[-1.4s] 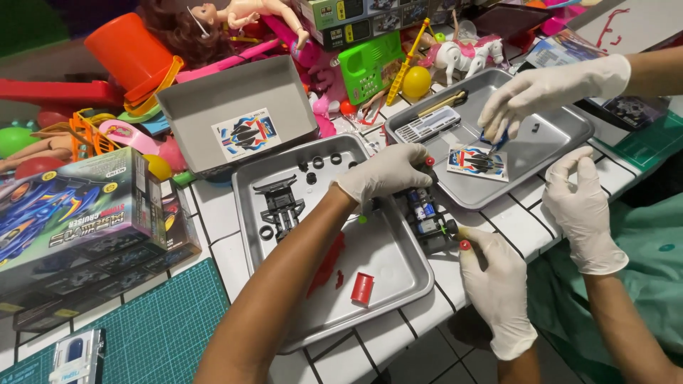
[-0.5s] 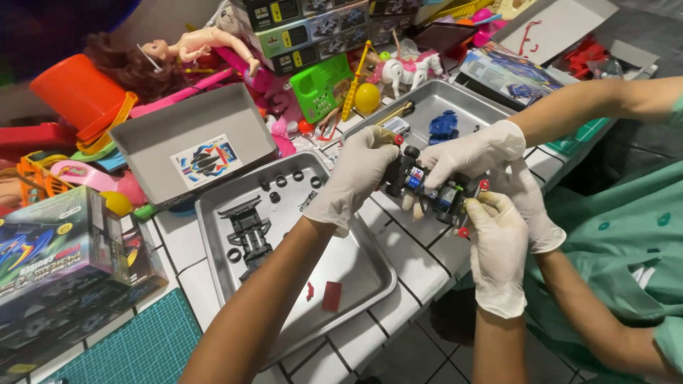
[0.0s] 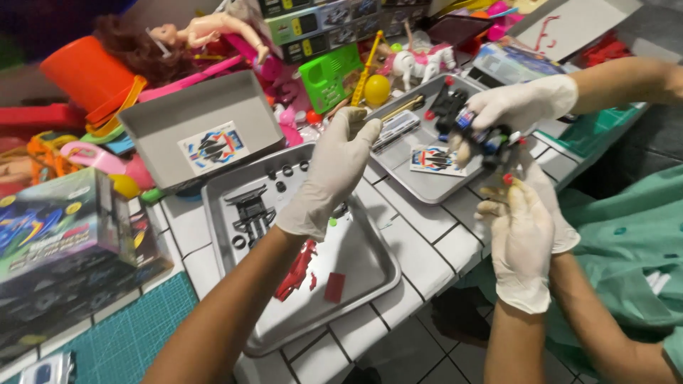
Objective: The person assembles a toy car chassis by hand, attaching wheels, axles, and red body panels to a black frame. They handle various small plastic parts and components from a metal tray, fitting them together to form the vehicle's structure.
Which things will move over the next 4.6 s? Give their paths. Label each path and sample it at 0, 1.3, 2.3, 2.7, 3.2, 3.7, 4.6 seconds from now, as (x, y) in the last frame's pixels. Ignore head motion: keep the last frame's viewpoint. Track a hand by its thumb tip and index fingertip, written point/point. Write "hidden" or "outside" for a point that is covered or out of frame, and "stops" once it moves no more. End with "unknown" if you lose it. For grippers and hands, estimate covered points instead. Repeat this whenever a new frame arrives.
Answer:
left hand: (378, 120)/(366, 113) (267, 322)/(239, 316) (245, 287)/(230, 267) (231, 283)/(226, 272) (229, 286)/(226, 271) (236, 286)/(225, 271) (236, 284)/(219, 280)
right hand: (514, 189)/(508, 182) (331, 236)/(316, 224) (308, 213)/(311, 214) (305, 202)/(300, 203) (312, 218)/(310, 213) (312, 227)/(305, 224) (290, 223)/(282, 214)

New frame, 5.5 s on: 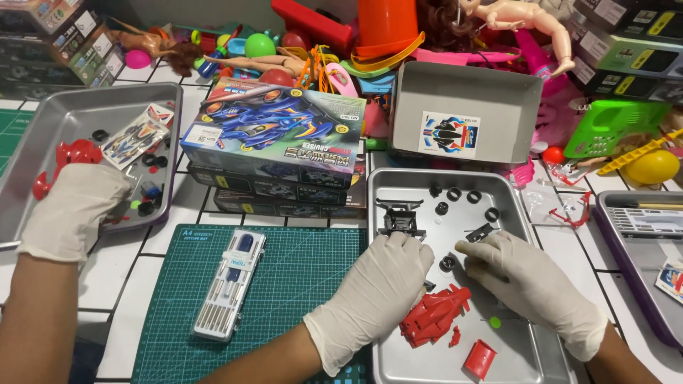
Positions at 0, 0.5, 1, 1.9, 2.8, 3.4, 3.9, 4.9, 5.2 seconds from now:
black toy car chassis frame: (400, 225) (405, 234) (400, 241) (457, 236) (468, 235) (478, 242) (421, 196) (473, 228) (492, 268)
left hand: (414, 278)/(414, 266) (421, 280)/(419, 231) (397, 222)/(402, 188) (458, 231)/(445, 184) (447, 235)/(451, 209) (471, 249)/(474, 223) (414, 188)/(425, 165) (447, 231)/(438, 244) (460, 224)/(462, 269)
right hand: (473, 269)/(457, 246) (471, 277)/(465, 273) (473, 280)/(469, 266) (450, 250)/(456, 239) (473, 256)/(469, 235) (479, 257)/(484, 241) (483, 254)/(480, 235) (528, 211)/(526, 187) (529, 223)/(526, 209)

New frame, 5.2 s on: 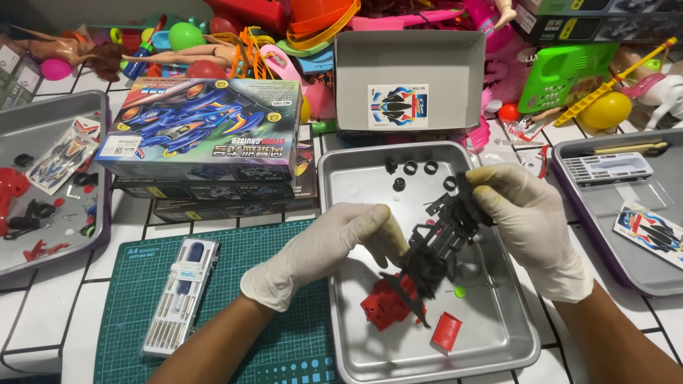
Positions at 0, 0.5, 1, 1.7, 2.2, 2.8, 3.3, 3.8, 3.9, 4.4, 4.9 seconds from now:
black toy car chassis frame: (443, 243) (381, 212) (375, 201) (375, 204) (373, 206) (372, 216) stops
black rubber tire: (450, 183) (450, 183) (450, 183) (448, 185) hidden hidden hidden hidden hidden (410, 193) (435, 196)
left hand: (389, 208)/(403, 253) (387, 210)/(390, 190) (381, 200)/(367, 168) (375, 202)/(370, 178) (370, 205)/(367, 185) (375, 206)/(370, 186) (374, 205)/(369, 184) (375, 204)/(365, 184) (372, 204)/(363, 184) stops
right hand: (475, 192)/(471, 177) (438, 208)/(433, 193) (432, 239)/(423, 218) (459, 191)/(454, 181) (431, 178)/(426, 168) (426, 178)/(415, 171) (421, 188)/(415, 176) (415, 194)/(405, 176) (414, 191)/(403, 174) (414, 203)/(400, 180) (438, 173)/(423, 160)

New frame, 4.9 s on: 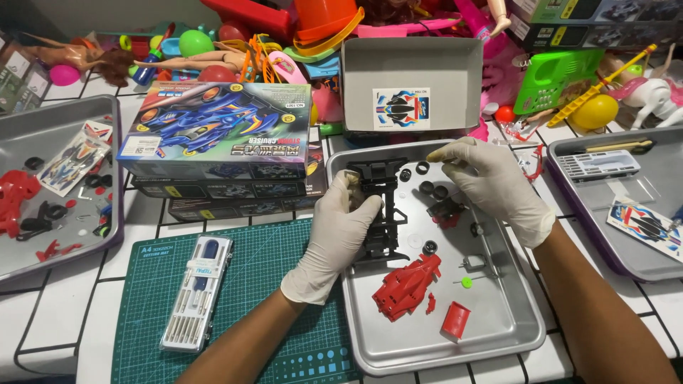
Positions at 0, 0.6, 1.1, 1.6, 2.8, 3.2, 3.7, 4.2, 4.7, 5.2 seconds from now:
left hand: (380, 200)/(372, 180) (388, 203)/(383, 211) (390, 202)/(387, 212) (388, 203)/(385, 211) (380, 199)/(380, 192) (379, 196)/(380, 188) (376, 194)/(375, 192) (378, 194)/(381, 190) (376, 193)/(376, 192) (375, 204)/(375, 198)
right hand: (443, 170)/(429, 158) (453, 194)/(449, 183) (453, 212)/(448, 200) (456, 192)/(451, 182) (439, 197)/(433, 185) (435, 198)/(430, 191) (434, 200)/(430, 193) (433, 199)/(430, 195) (440, 190)/(435, 189) (431, 188)/(424, 176)

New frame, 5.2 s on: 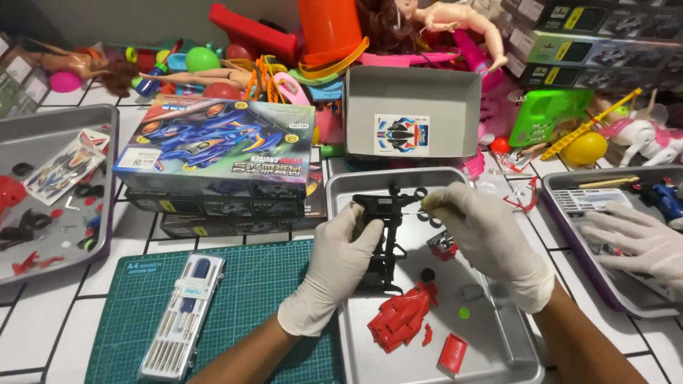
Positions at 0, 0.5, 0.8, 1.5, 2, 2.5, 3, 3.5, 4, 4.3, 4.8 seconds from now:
black toy car chassis frame: (380, 240) (377, 237) (379, 238) (380, 234) (372, 236) (373, 235) (375, 236) (374, 238) (376, 239) (379, 238) (394, 262)
left hand: (376, 226)/(376, 221) (372, 221)/(375, 206) (374, 224)/(379, 202) (374, 221)/(367, 194) (367, 215)/(359, 191) (363, 218)/(360, 197) (368, 218)/(366, 199) (369, 218)/(366, 200) (372, 220)/(366, 200) (374, 221)/(366, 200) (402, 242)/(402, 228)
right hand: (433, 213)/(427, 201) (439, 199)/(435, 187) (461, 269)/(455, 254) (469, 293)/(469, 280) (489, 294)/(484, 291) (472, 237)/(478, 233) (478, 257)/(486, 250) (471, 259)/(478, 257) (468, 256)/(477, 251) (475, 257)/(482, 247) (449, 255)/(449, 242)

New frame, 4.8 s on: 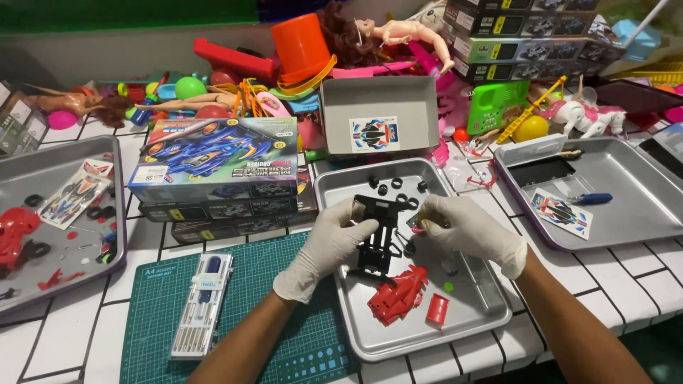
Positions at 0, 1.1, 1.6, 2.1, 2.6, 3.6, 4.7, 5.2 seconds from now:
black toy car chassis frame: (377, 239) (386, 235) (369, 219) (368, 216) (370, 222) (371, 225) (352, 239) (360, 235)
red car body shell: (398, 294) (398, 294) (396, 285) (375, 220) stops
red rectangular spoiler: (438, 310) (438, 310) (438, 310) (456, 283) (461, 256) (431, 221) hidden hidden
left hand: (381, 221)/(380, 210) (383, 226)/(384, 217) (362, 207)/(359, 202) (358, 204)/(354, 200) (364, 209)/(359, 204) (369, 212)/(367, 207) (346, 215)/(344, 223) (364, 216)/(366, 213)
right hand: (424, 231)/(422, 221) (395, 235)/(395, 227) (426, 287)/(429, 291) (449, 275)/(445, 277) (465, 280)/(463, 282) (426, 279)/(423, 269) (382, 227)/(370, 204) (395, 211)/(393, 207)

